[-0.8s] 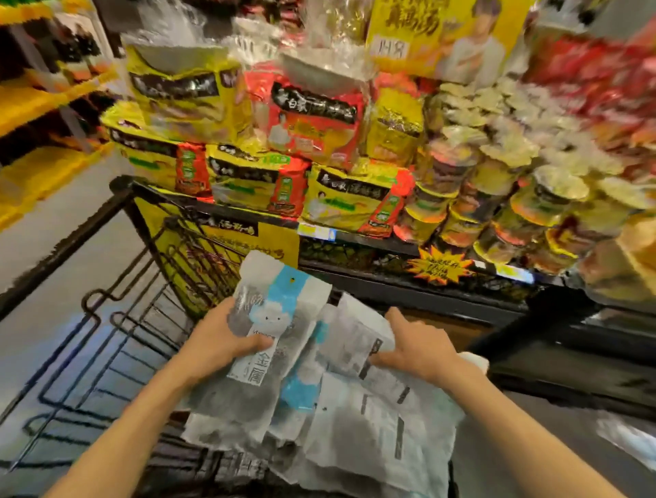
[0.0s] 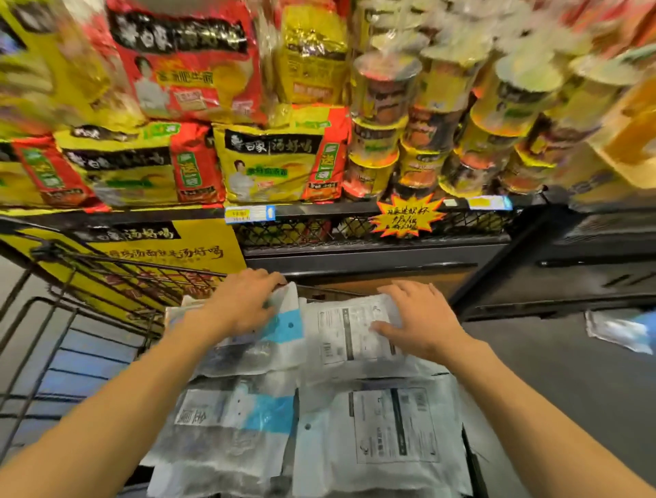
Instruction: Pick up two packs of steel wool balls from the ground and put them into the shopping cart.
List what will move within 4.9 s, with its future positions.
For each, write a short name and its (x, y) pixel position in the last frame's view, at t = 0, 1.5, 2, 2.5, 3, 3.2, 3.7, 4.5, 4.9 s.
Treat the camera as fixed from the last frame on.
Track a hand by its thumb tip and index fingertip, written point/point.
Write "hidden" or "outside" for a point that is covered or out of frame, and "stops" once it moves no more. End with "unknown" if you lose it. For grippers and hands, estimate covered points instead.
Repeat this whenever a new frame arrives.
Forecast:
steel wool pack, white and blue: (621, 331) (621, 331) (621, 331) (621, 331) (621, 331) (622, 332) (621, 338) outside outside
left hand: (274, 308)/(283, 281) outside outside outside outside (647, 336)/(639, 318) (638, 346)/(627, 335) outside outside
right hand: (368, 319)/(377, 286) outside outside outside outside outside outside outside outside

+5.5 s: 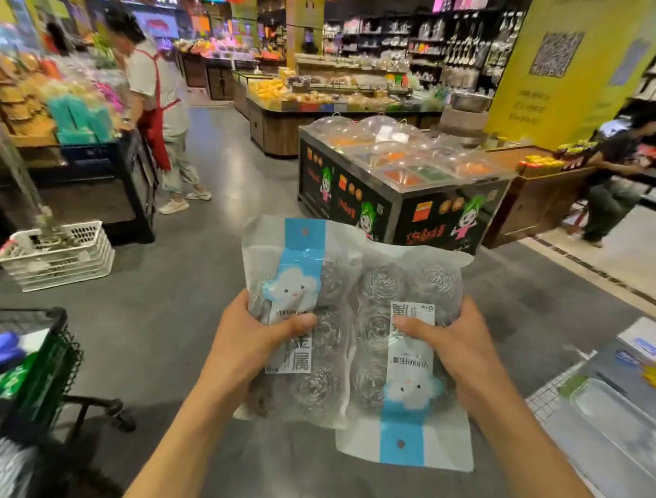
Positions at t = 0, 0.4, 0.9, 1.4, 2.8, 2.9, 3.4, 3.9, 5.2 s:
steel wool pack, white and blue: (297, 323) (435, 267) (618, 257) outside hidden hidden hidden hidden hidden
steel wool pack, white and blue: (408, 354) (526, 308) outside outside hidden hidden hidden hidden hidden
left hand: (314, 323)/(289, 290) (442, 264)/(425, 249) (644, 251)/(619, 236) outside unknown
right hand: (394, 324)/(419, 290) (519, 284)/(550, 262) outside outside unknown

